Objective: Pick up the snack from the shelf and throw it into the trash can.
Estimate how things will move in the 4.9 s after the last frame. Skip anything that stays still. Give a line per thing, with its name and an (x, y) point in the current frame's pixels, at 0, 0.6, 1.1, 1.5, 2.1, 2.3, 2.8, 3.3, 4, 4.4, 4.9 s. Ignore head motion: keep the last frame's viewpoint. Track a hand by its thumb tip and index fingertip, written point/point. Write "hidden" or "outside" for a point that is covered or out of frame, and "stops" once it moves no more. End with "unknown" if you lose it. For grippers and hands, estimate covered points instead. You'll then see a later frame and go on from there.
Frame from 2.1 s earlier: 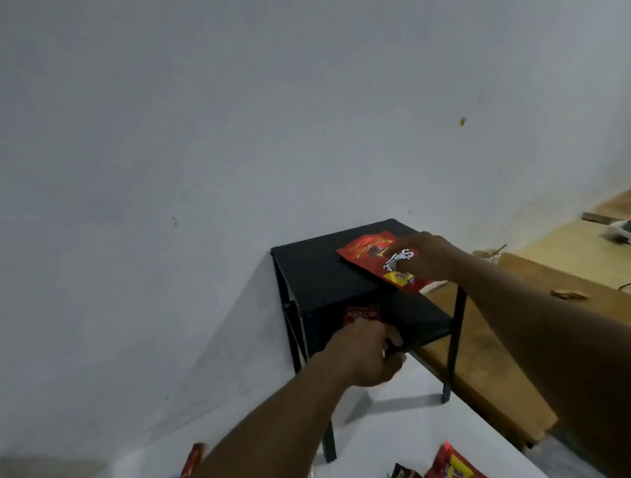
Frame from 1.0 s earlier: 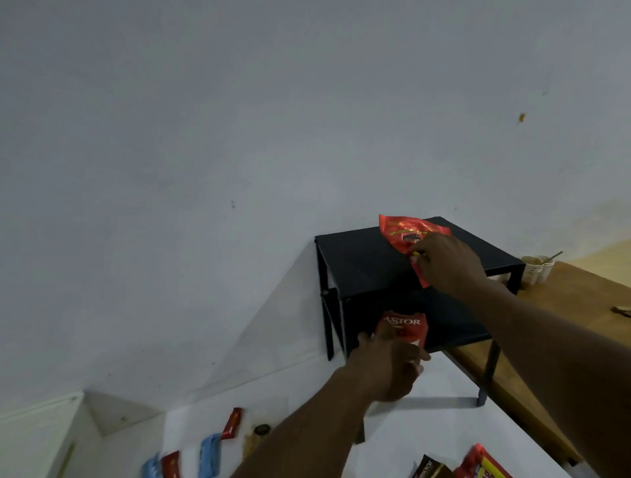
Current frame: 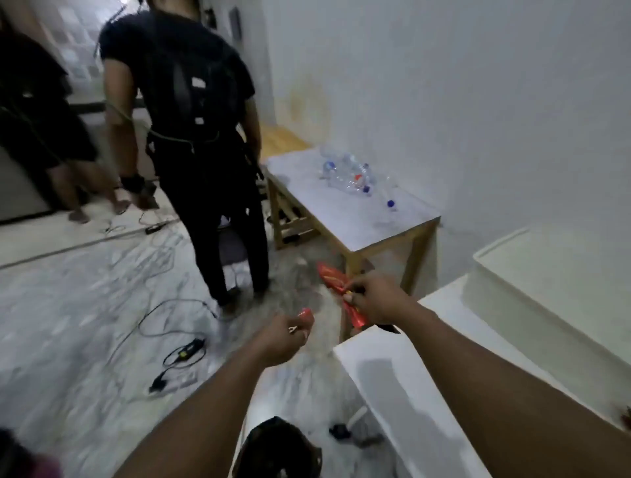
red Beng-Beng snack pouch: (342, 294) (281, 467) (285, 450) hidden hidden hidden hidden hidden hidden hidden hidden
red Astor snack box: (304, 318) outside outside stops
brown Nextar snack box: hidden hidden hidden hidden hidden hidden hidden outside outside (387, 352) outside
red Beng-Beng pouch with torn strip: hidden hidden hidden hidden hidden hidden hidden hidden outside (489, 420) outside
left hand: (305, 339)/(312, 336) (266, 475)/(272, 465) (272, 476)/(270, 463) (321, 409)/(324, 398) outside outside unknown
right hand: (346, 298)/(341, 299) (281, 465)/(280, 471) (289, 466)/(287, 465) (345, 408)/(337, 403) outside unknown

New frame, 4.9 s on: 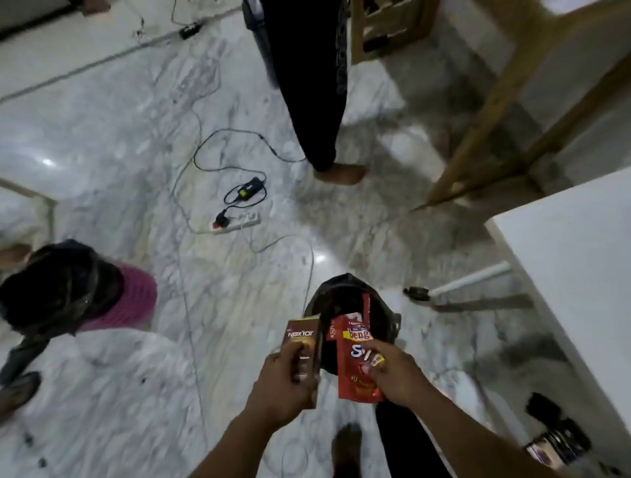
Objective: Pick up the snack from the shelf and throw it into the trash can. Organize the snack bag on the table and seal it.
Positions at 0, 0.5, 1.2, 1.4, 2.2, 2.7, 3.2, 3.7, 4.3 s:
red Beng-Beng pouch with torn strip: (359, 363) (347, 323) (350, 361) (350, 361) hidden hidden hidden hidden hidden
left hand: (317, 379)/(313, 354) (340, 327)/(330, 318) (388, 346)/(385, 318) (573, 421)/(550, 355) unknown
right hand: (366, 371)/(360, 349) (357, 323)/(362, 314) (416, 349)/(412, 332) outside unknown

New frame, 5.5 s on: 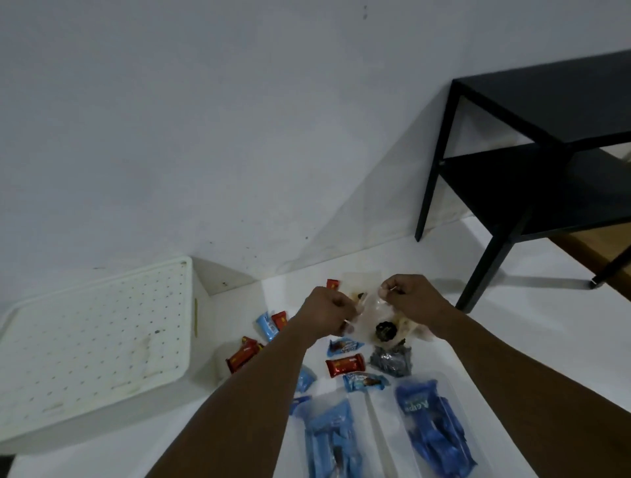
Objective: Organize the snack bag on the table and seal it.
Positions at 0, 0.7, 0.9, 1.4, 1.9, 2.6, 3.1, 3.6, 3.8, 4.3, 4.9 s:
clear bag of pale yellow snacks: (386, 327) (283, 368) (271, 370) (279, 347) (257, 345) (250, 346) (256, 354) (272, 353) (273, 329) (279, 333) (297, 324)
left hand: (357, 311)/(358, 316) (276, 324)/(276, 342) (271, 329)/(274, 342) (270, 331)/(273, 334) (236, 294)/(243, 304) (215, 298)/(223, 312) (218, 326)/(232, 334) (233, 313)/(240, 334) (253, 329)/(251, 342) (250, 326)/(242, 340) (268, 356)/(248, 361)
right hand: (381, 293)/(382, 296) (284, 291)/(297, 313) (287, 306)/(285, 320) (295, 299)/(293, 309) (272, 290)/(275, 295) (246, 291)/(247, 307) (223, 308)/(243, 304) (263, 299)/(255, 313) (269, 291)/(260, 304) (265, 292)/(260, 306) (286, 278)/(281, 295)

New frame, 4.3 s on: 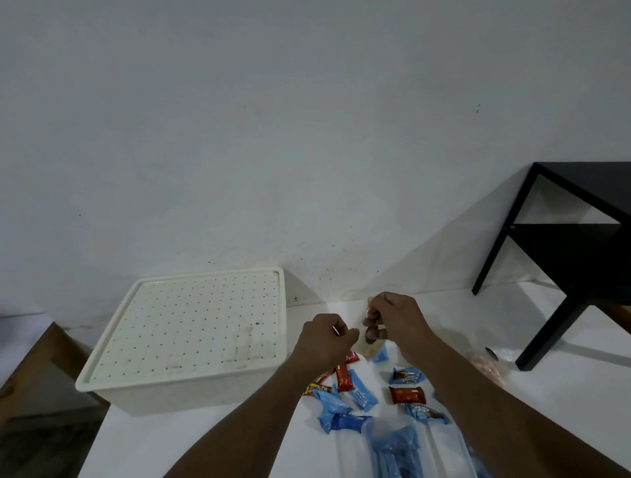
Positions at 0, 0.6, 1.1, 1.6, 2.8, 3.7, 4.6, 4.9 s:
clear bag of pale yellow snacks: (368, 343) (380, 339) (356, 328) (333, 305) (326, 303) stops
clear bag of orange-brown snacks: hidden hidden hidden hidden (429, 350) (416, 307) (376, 306) (383, 306)
left hand: (357, 327)/(348, 338) (368, 356)/(352, 356) (350, 318)/(345, 300) (328, 293)/(319, 284) (421, 338)/(406, 330) (398, 269)/(395, 273) (362, 247)/(359, 258) (357, 250)/(360, 263)
right hand: (371, 302)/(367, 312) (387, 295)/(382, 307) (372, 297)/(361, 291) (342, 280)/(336, 275) (429, 330)/(445, 337) (430, 287)/(433, 287) (405, 244)/(398, 257) (407, 246)/(401, 258)

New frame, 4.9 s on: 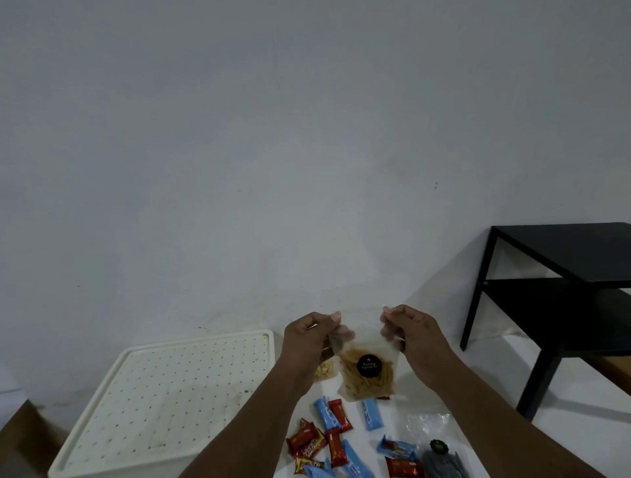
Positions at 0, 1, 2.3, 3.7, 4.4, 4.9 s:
clear bag of orange-brown snacks: (367, 369) (368, 384) (353, 374) (352, 369) (340, 368) (340, 368)
left hand: (340, 314)/(343, 326) (349, 326)/(348, 333) (343, 333)/(349, 350) (340, 354)/(335, 345) (404, 389)/(397, 380) (479, 411)/(467, 399)
right hand: (385, 309)/(381, 321) (367, 315)/(369, 335) (360, 323)/(352, 340) (355, 334)/(351, 333) (445, 383)/(441, 381) (502, 419)/(498, 422)

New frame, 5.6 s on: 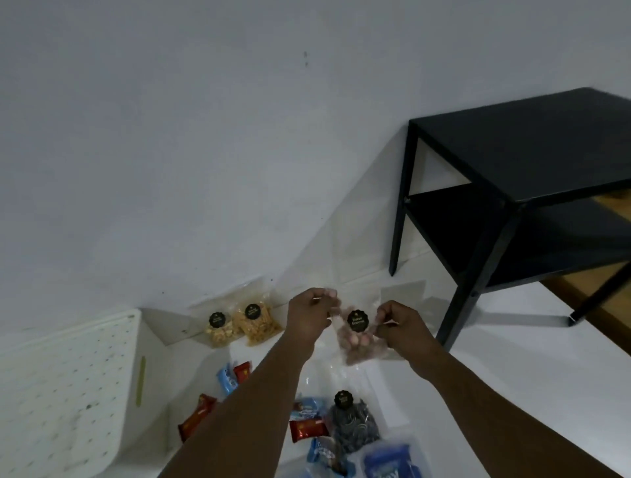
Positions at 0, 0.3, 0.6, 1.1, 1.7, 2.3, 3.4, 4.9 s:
clear bag of pink snacks: (359, 333) (313, 356) (230, 394) (102, 473) (133, 436) (158, 402) (192, 336) (212, 340)
clear bag of dark snacks: (352, 419) (352, 419) (352, 419) (352, 419) (352, 419) (352, 419) hidden (347, 405)
left hand: (338, 294)/(337, 297) (298, 301)/(297, 304) (213, 316)/(212, 329) (90, 372)/(125, 373) (134, 352)/(135, 381) (147, 380)/(155, 374) (192, 340)/(193, 324) (313, 360)/(311, 358)
right hand: (378, 335)/(381, 325) (333, 295)/(331, 299) (255, 308)/(257, 322) (103, 359)/(122, 367) (167, 334)/(165, 330) (203, 327)/(181, 320) (218, 332)/(213, 323) (341, 361)/(341, 366)

